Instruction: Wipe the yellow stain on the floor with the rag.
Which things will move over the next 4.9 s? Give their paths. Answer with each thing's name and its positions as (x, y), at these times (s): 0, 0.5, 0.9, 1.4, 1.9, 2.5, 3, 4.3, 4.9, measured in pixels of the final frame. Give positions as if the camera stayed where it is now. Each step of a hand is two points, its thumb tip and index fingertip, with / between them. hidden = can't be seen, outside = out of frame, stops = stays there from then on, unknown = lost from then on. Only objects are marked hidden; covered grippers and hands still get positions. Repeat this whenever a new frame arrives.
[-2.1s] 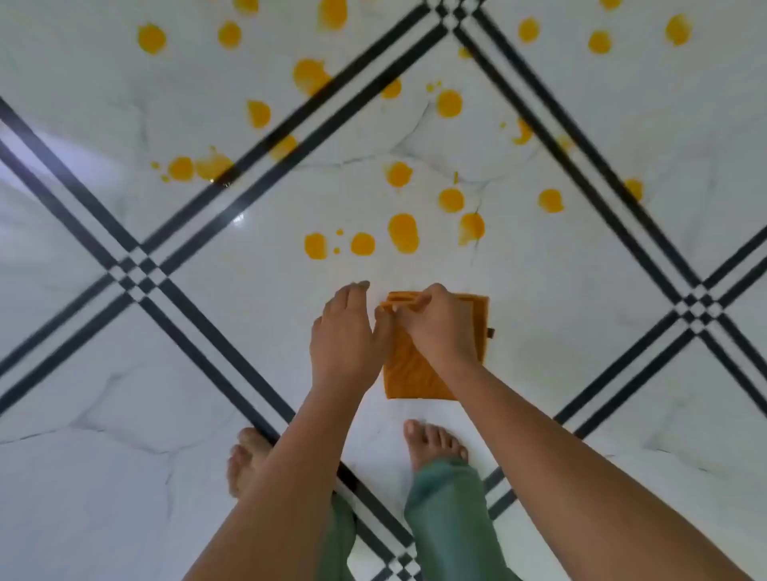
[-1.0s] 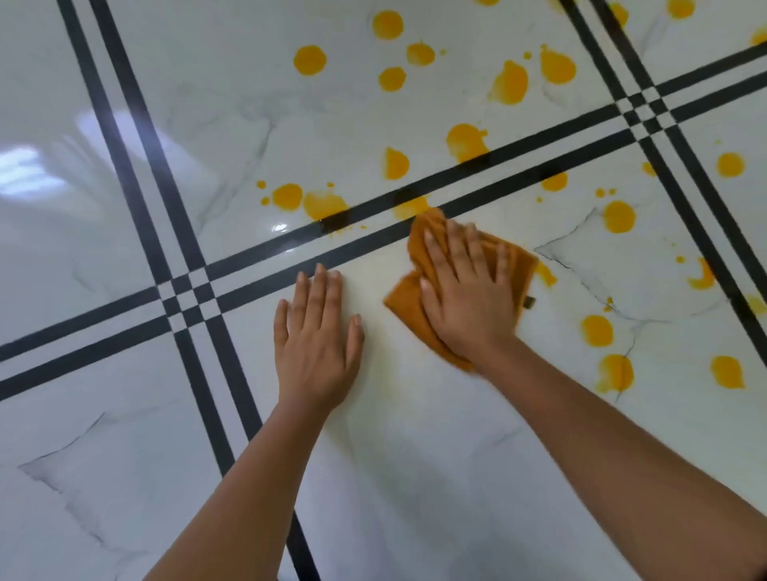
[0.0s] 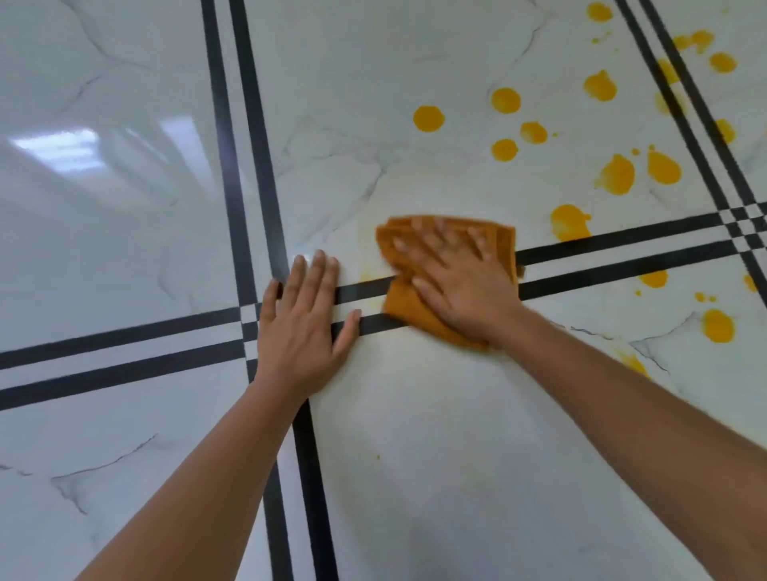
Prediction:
orange folded rag: (451, 279) (420, 270) (465, 331) (618, 362) (680, 421) outside outside outside outside
left hand: (356, 310)/(331, 256) (362, 340)/(336, 285) (399, 353)/(369, 292) (483, 366)/(464, 301) (602, 394)/(584, 322) (692, 422)/(683, 351) outside outside outside
right hand: (417, 275)/(403, 237) (377, 269)/(369, 227) (428, 329)/(415, 284) (580, 345)/(573, 299) (646, 401)/(640, 355) outside outside outside outside

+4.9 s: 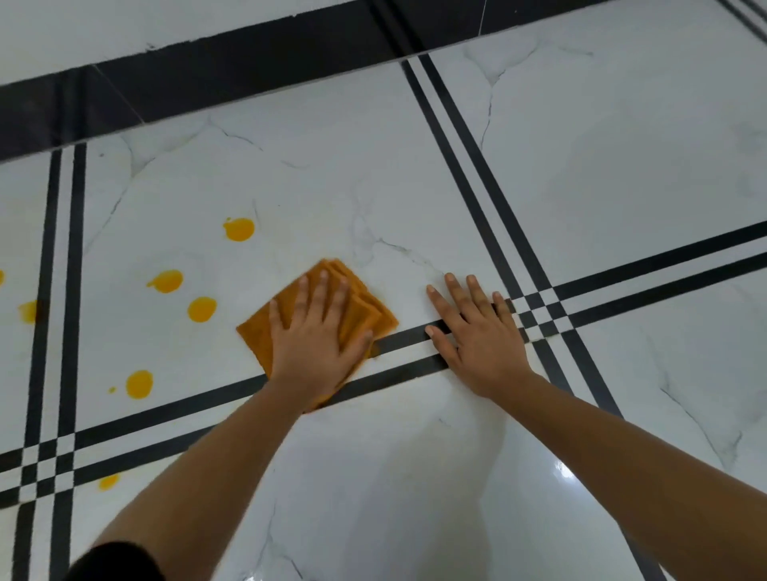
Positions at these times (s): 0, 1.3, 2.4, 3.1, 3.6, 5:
orange folded rag: (318, 328) (217, 258) (186, 292) (174, 377) (125, 315) (149, 442)
left hand: (367, 324)/(338, 277) (261, 242)/(238, 212) (225, 277)/(203, 245) (182, 378)/(131, 346) (73, 421)/(18, 398) (56, 536)/(38, 487)
right hand: (430, 325)/(435, 279) (297, 247)/(306, 211) (296, 246)/(308, 212) (172, 339)/(205, 313) (109, 303)/(106, 319) (126, 506)/(103, 462)

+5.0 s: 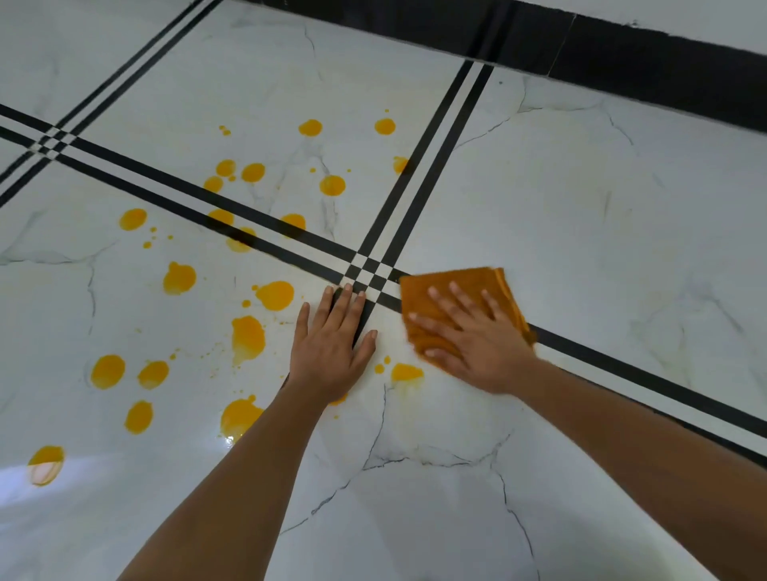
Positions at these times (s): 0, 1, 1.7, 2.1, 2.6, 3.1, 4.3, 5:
orange folded rag: (465, 317) (497, 328) (501, 320) (500, 319) (504, 326) (408, 388) (260, 447) (166, 463)
left hand: (372, 329)/(358, 287) (398, 330)/(380, 286) (396, 331)/(379, 286) (395, 338)/(377, 292) (545, 331)/(519, 276) (446, 404)/(413, 340) (299, 445)/(246, 401) (205, 436)/(142, 416)
right hand: (430, 348)/(415, 304) (474, 369)/(448, 330) (470, 353)/(450, 315) (466, 341)/(449, 306) (569, 315)/(568, 286) (478, 341)/(469, 309) (313, 390)/(305, 343) (221, 427)/(219, 383)

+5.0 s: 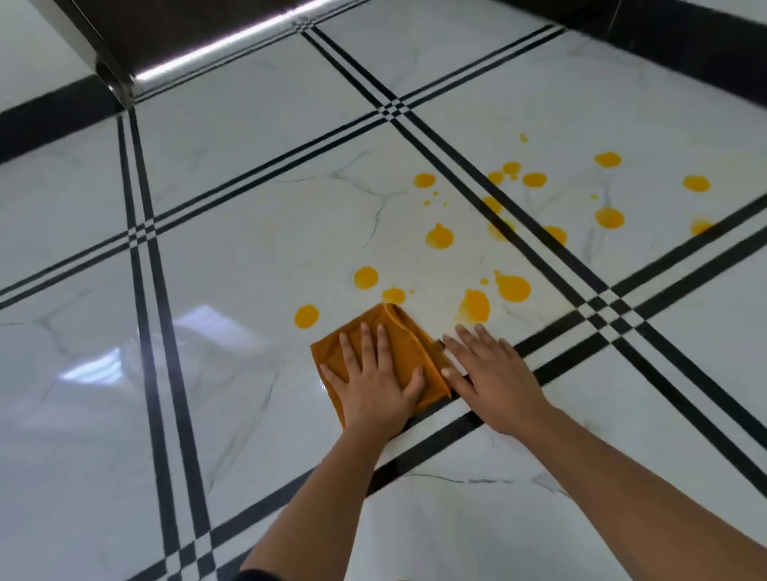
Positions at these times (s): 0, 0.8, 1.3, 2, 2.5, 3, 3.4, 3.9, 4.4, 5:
orange folded rag: (380, 363) (353, 308) (309, 306) (360, 302) (375, 279) (437, 341) (472, 295) (526, 310) (549, 352) (578, 365)
left hand: (418, 362)/(377, 321) (381, 315)/(358, 273) (341, 305)/(311, 273) (389, 309)/(366, 268) (405, 284)/(383, 249) (471, 359)/(451, 307) (507, 305)/(483, 258) (560, 329)/(555, 278) (592, 371)/(569, 312) (551, 355)/(510, 316)
right hand: (440, 362)/(441, 330) (404, 276)/(406, 250) (369, 290)/(376, 269) (416, 281)/(431, 259) (475, 298)/(487, 278) (536, 316)/(549, 296) (582, 308)/(590, 290) (618, 308)/(620, 293) (614, 329)/(621, 309) (592, 335)/(595, 339)

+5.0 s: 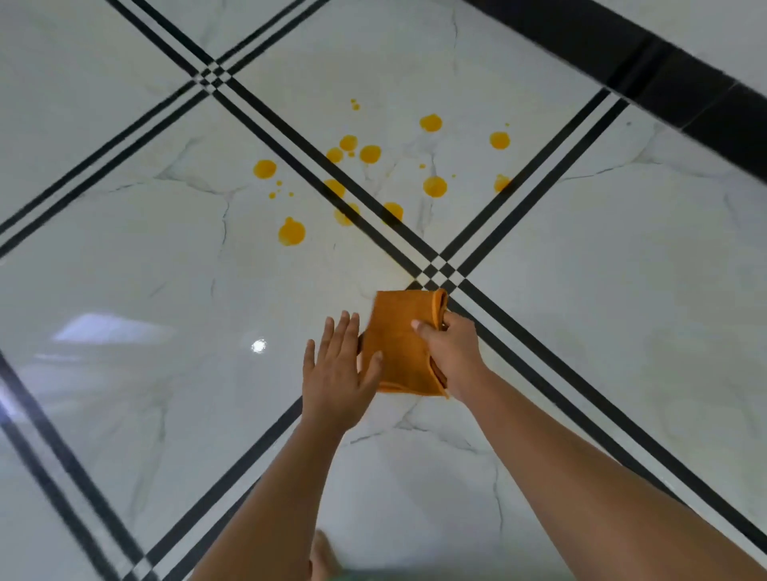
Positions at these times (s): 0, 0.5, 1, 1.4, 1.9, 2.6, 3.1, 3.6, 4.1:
orange folded rag: (407, 343) hidden hidden hidden hidden hidden (317, 152) (383, 152) (347, 139)

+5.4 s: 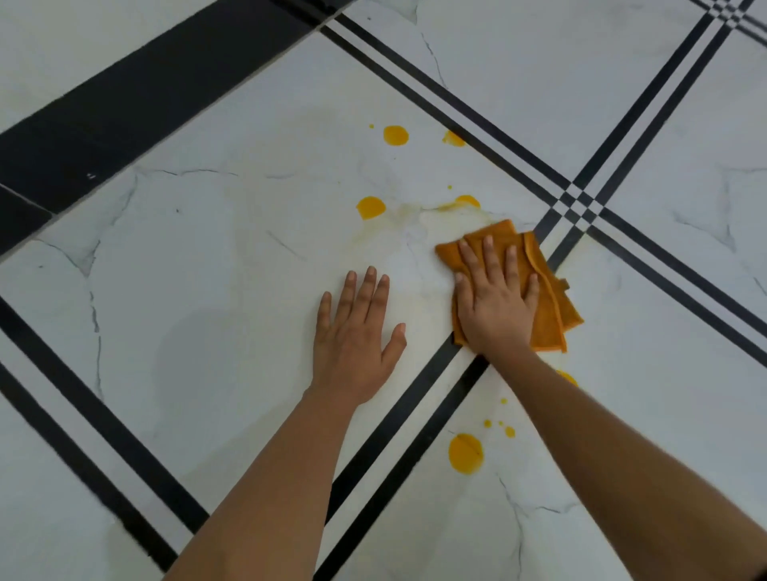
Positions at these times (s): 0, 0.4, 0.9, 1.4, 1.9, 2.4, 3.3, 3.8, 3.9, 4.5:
orange folded rag: (508, 289) (597, 345) (552, 410) (507, 425) (495, 340) (468, 298) (431, 158) (420, 141) (422, 182) (360, 214)
left hand: (395, 326)/(378, 281) (433, 347)/(422, 300) (385, 401)/(371, 351) (365, 394)/(348, 345) (454, 348)/(414, 308) (513, 277)/(466, 246) (471, 166)/(478, 131) (464, 137)/(450, 101) (464, 194)/(471, 158) (406, 201)/(379, 163)
right hand: (458, 273)/(463, 240) (551, 321)/(560, 287) (504, 383)/(531, 349) (452, 409)/(473, 366) (546, 309)/(547, 283) (544, 247)/(548, 225) (509, 189)/(525, 160) (511, 187)/(523, 159) (510, 188)/(523, 159) (499, 232)/(504, 208)

